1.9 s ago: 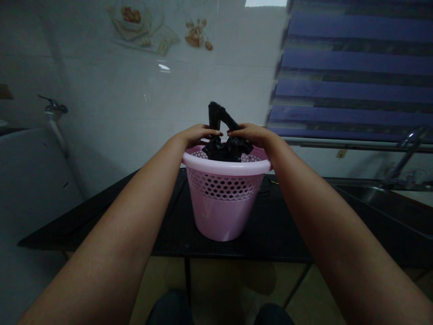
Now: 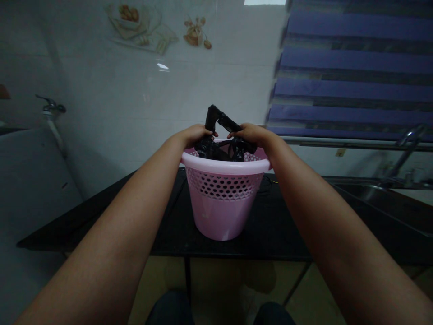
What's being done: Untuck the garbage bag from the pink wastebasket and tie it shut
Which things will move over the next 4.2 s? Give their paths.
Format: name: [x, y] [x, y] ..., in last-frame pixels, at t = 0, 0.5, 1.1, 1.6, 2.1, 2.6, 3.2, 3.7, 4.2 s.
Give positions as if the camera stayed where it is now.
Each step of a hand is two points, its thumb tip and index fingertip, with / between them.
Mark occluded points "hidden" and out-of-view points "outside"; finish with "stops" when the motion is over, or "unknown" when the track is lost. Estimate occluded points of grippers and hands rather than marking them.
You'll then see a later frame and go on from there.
left hand: [215, 135]/[218, 135] [219, 130]/[214, 134] [211, 141]/[213, 137] [211, 140]/[214, 136] [209, 139]/[212, 137] [208, 139]/[212, 136] [212, 121]/[212, 128] [215, 117]/[211, 115] [224, 106]/[222, 108]
right hand: [231, 137]/[228, 138] [232, 134]/[233, 136] [224, 131]/[228, 131] [223, 122]/[226, 128] [222, 136]/[223, 121] [231, 137]/[229, 134] [233, 120]/[234, 124] [233, 109]/[237, 107] [229, 103]/[233, 104]

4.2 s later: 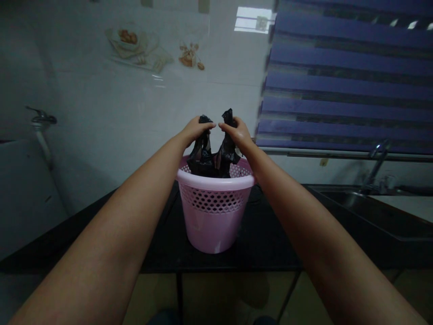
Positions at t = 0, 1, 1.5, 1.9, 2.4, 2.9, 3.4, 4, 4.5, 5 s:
left hand: [215, 125]/[213, 126] [215, 130]/[215, 135] [216, 136]/[212, 144] [213, 137]/[215, 138] [220, 130]/[221, 136] [215, 137]/[215, 132] [217, 139]/[220, 138] [218, 135]/[221, 142] [218, 134]/[220, 140] unknown
right hand: [219, 123]/[223, 122] [217, 127]/[217, 133] [215, 126]/[216, 138] [222, 132]/[218, 137] [221, 129]/[219, 136] [220, 130]/[222, 130] [215, 132]/[217, 134] [215, 132]/[217, 134] [214, 132]/[215, 131] [214, 136]/[215, 138]

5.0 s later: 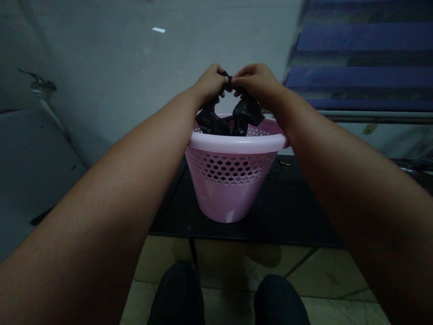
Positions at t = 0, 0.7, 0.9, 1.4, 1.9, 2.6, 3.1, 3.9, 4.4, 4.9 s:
black plastic garbage bag: [229, 122] [230, 122] [230, 122] [231, 122] [232, 122] [229, 119] [227, 116] [226, 115] [229, 113] [230, 114]
right hand: [228, 83]/[230, 87] [233, 87]/[232, 90] [233, 87]/[233, 89] [234, 88]/[232, 90] [233, 90]/[233, 87] [234, 85]/[235, 84] [230, 84]/[233, 84] [232, 91]/[234, 86] [236, 84]/[238, 82] unknown

